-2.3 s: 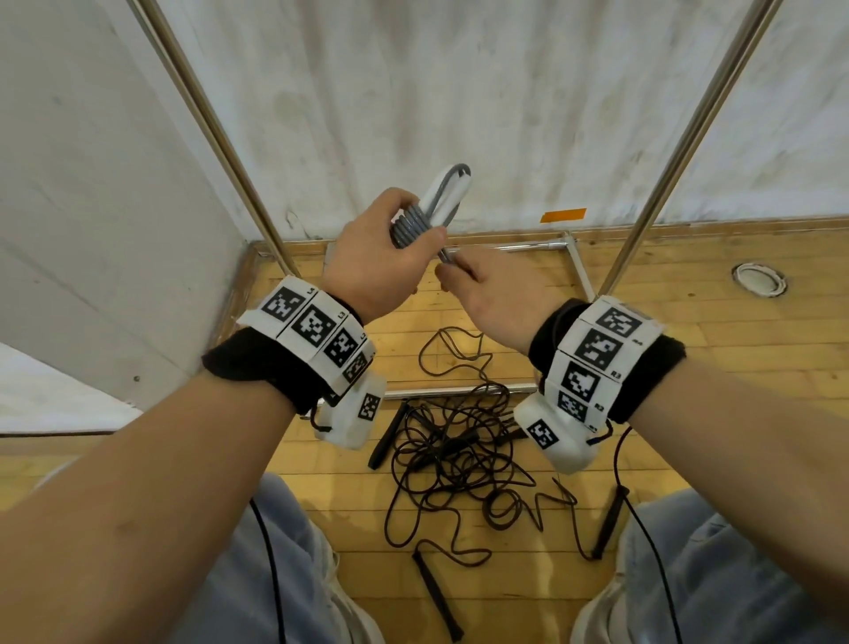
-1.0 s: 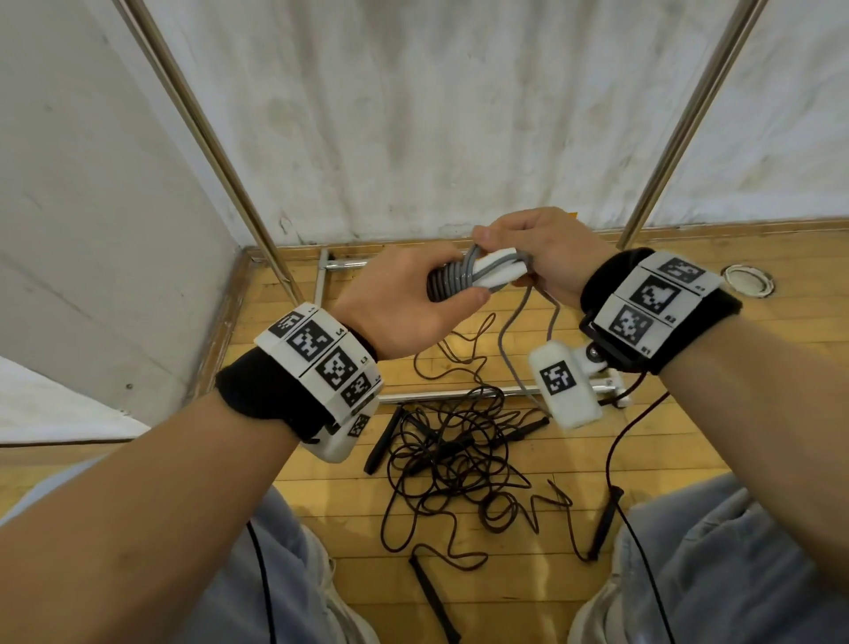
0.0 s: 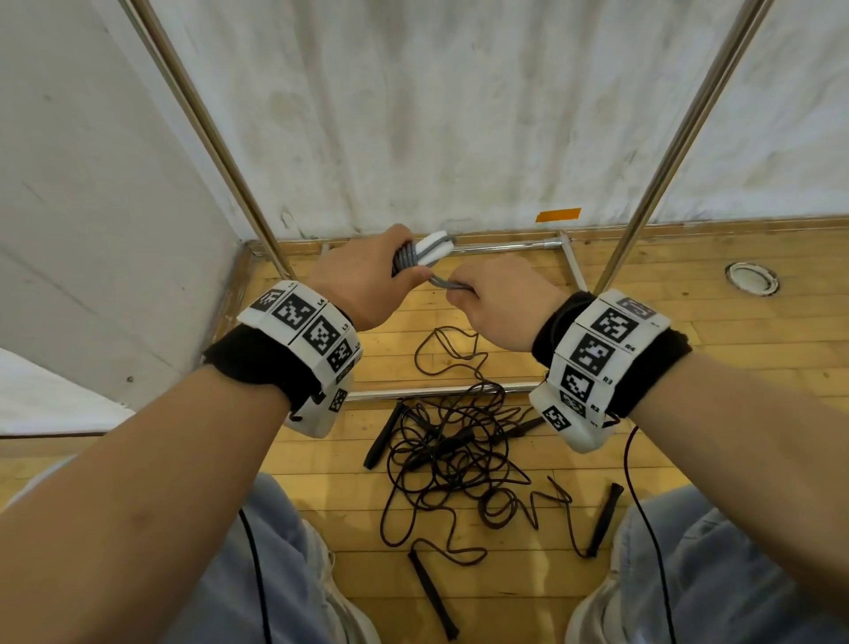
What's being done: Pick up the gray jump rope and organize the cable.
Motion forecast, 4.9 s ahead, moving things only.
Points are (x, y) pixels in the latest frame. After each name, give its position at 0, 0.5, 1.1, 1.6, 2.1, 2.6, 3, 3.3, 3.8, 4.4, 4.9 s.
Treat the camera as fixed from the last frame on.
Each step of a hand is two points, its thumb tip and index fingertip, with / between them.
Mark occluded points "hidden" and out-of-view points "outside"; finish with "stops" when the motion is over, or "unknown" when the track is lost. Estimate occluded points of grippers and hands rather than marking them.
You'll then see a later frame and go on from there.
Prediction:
gray jump rope with white handles: (414, 254) (446, 301) (424, 226) (416, 236) (421, 283) (452, 270) (434, 229) (424, 225) (421, 233) (438, 285) (453, 275)
left hand: (427, 259)/(409, 245) (471, 316)/(473, 283) (454, 226)/(437, 234) (434, 244)/(410, 216) (436, 296)/(424, 287) (482, 277)/(475, 263) (476, 229)/(462, 227) (461, 223)/(441, 221) (444, 237)/(425, 219) (457, 302)/(450, 291) (488, 284)/(479, 274)
right hand: (448, 284)/(463, 303) (452, 258)/(462, 277) (462, 228)/(455, 263) (445, 260)/(453, 289) (442, 274)/(462, 302) (465, 208)/(485, 253) (474, 215)/(465, 243) (453, 236)/(456, 266) (447, 250)/(452, 277) (442, 279)/(465, 291) (434, 240)/(463, 226)

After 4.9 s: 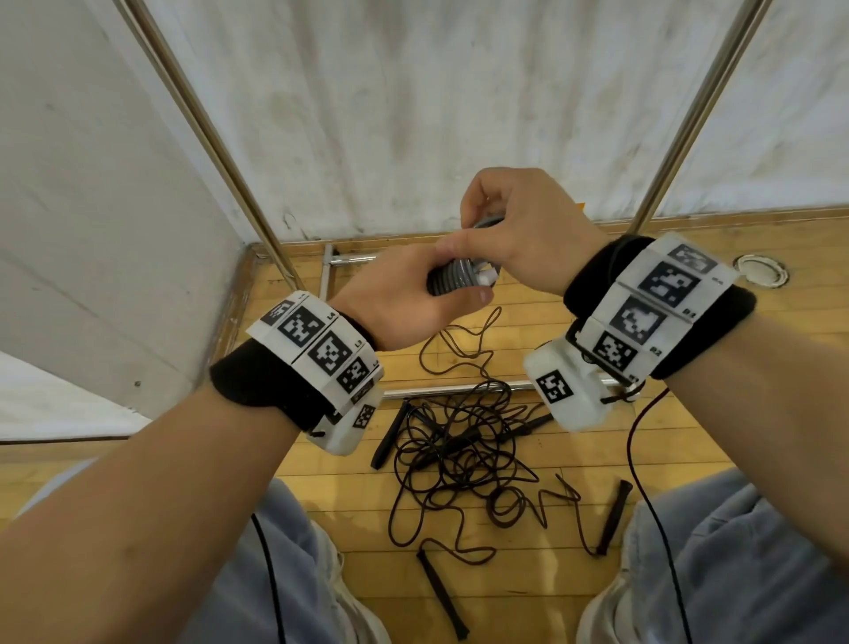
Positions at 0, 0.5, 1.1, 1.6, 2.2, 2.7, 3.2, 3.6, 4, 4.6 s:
gray jump rope with white handles: (456, 275) (456, 246) (439, 266) (445, 267) (437, 271) (439, 281) (440, 281) (443, 271) (440, 264) (431, 289)
left hand: (492, 284)/(483, 274) (491, 250)/(469, 236) (445, 200)/(460, 212) (443, 196)/(455, 214) (446, 213)/(439, 220) (446, 223)/(437, 231) (440, 220)/(433, 221) (442, 233)/(442, 239) (483, 266)/(447, 242) (456, 219)/(440, 227)
right hand: (436, 240)/(466, 226) (466, 184)/(468, 202) (472, 222)/(452, 214) (462, 221)/(472, 237) (465, 225)/(463, 217) (467, 237)/(452, 237) (461, 243)/(449, 247) (458, 250)/(455, 254) (455, 246)/(455, 254) (449, 244)/(449, 234)

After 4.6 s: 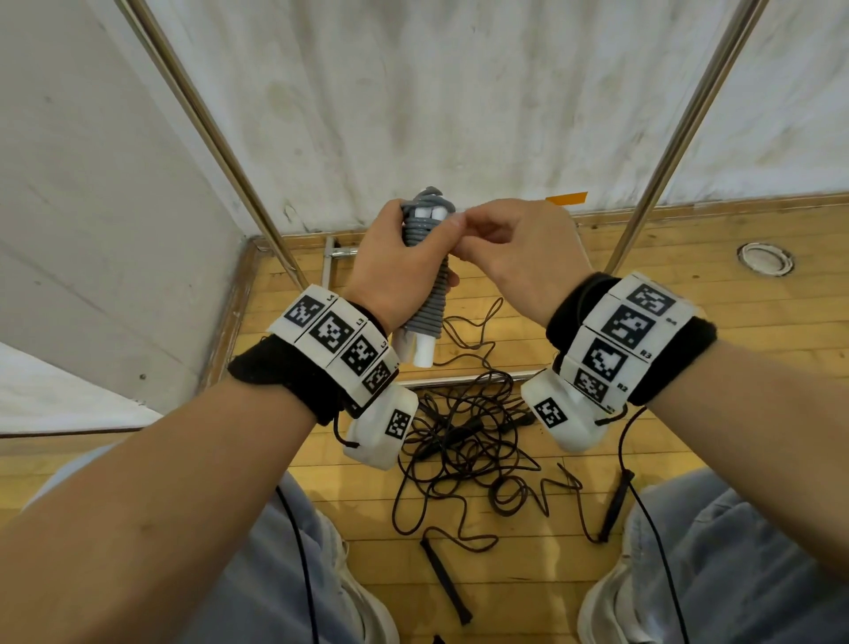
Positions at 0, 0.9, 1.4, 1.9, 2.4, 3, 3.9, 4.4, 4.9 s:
left hand: (456, 208)/(441, 216) (440, 201)/(438, 226) (442, 212)/(446, 238) (438, 208)/(452, 232) (456, 217)/(455, 226) (462, 249)/(454, 237) (437, 189)/(447, 223) (436, 207)/(439, 225) (444, 198)/(454, 221)

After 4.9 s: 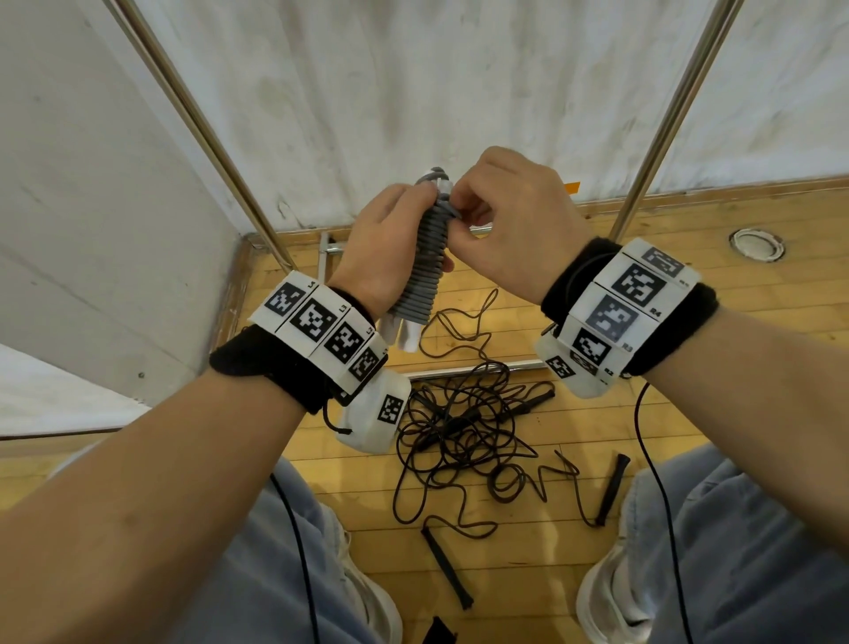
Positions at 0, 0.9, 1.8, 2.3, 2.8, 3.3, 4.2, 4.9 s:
gray jump rope with white handles: (427, 259) (419, 206) (413, 254) (416, 190) (403, 191) (441, 248) (410, 230) (419, 133)
left hand: (434, 187)/(444, 211) (434, 196)/(423, 195) (441, 188)/(419, 186) (454, 189)/(443, 186) (451, 168)/(419, 164) (494, 189)/(493, 198) (450, 167)/(431, 167) outside/(412, 9)
right hand: (453, 216)/(454, 210) (435, 195)/(439, 212) (459, 197)/(446, 210) (463, 169)/(455, 193) (435, 151)/(434, 181) (494, 153)/(488, 180) (506, 147)/(504, 178) outside

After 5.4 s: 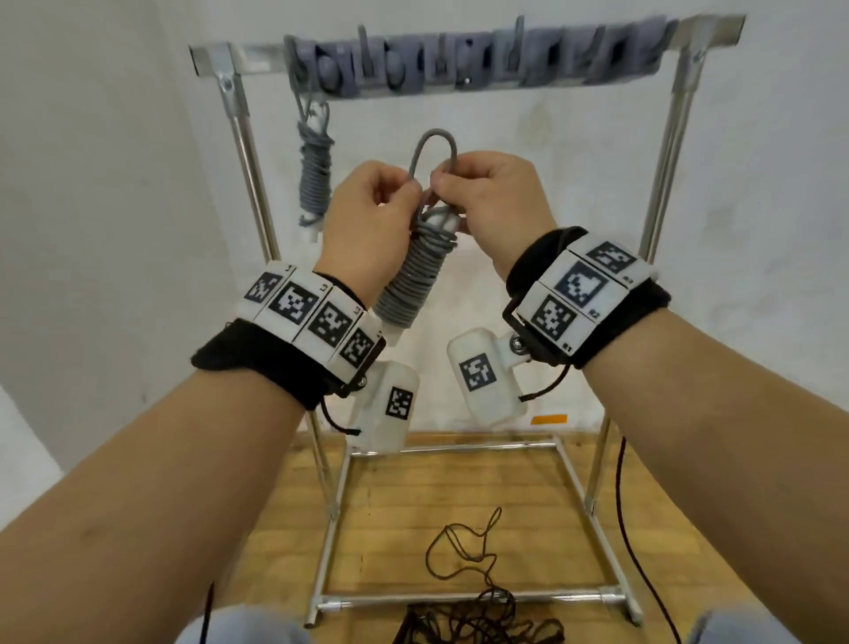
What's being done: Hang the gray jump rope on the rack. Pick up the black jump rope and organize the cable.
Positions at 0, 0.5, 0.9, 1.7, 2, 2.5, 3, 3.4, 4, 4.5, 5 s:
gray jump rope with white handles: (419, 263) (374, 121) (376, 148) (379, 179) (379, 179) hidden hidden hidden hidden hidden hidden
black jump rope: (464, 617) (464, 617) (464, 617) (464, 617) (464, 617) (464, 617) outside (459, 567) (449, 489) (461, 452) (457, 446)
left hand: (416, 184)/(418, 186) (364, 36)/(367, 11) (349, 74)/(362, 74) (366, 92)/(368, 86) (421, 326)/(425, 320) (461, 556)/(458, 557) outside (468, 579)/(468, 573) (449, 446)/(446, 461) (440, 415)/(443, 429) (462, 465)/(466, 474)
right hand: (432, 184)/(426, 186) (392, 24)/(391, 12) (375, 46)/(374, 59) (404, 104)/(405, 97) (432, 304)/(435, 315) (477, 554)/(479, 566) outside (463, 546)/(460, 550) (454, 457)/(461, 427) (441, 439)/(450, 473) (459, 408)/(460, 425)

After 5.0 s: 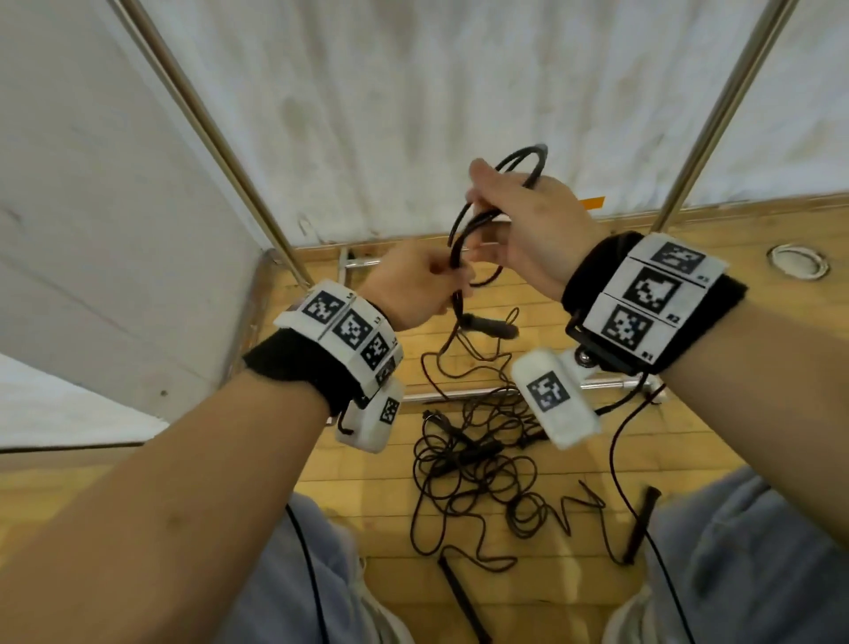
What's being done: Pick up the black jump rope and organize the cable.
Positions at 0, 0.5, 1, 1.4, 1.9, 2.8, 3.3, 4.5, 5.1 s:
black jump rope: (463, 239) (460, 238) (478, 265) (474, 212) (384, 230) (489, 249) (438, 225) (461, 231) (362, 211)
left hand: (473, 268)/(479, 280) (454, 174)/(445, 203) (492, 280)/(497, 257) (482, 200)/(478, 227) (385, 166)/(389, 179) (494, 280)/(481, 288) (458, 196)/(449, 218) (476, 222)/(470, 251) (356, 136)/(361, 163)
right hand: (465, 175)/(467, 204) (436, 268)/(458, 296) (473, 181)/(480, 217) (498, 225)/(481, 217) (465, 332)/(474, 358) (578, 116)/(561, 139) (472, 308)/(455, 298) (586, 146)/(578, 161) (456, 390)/(470, 425)

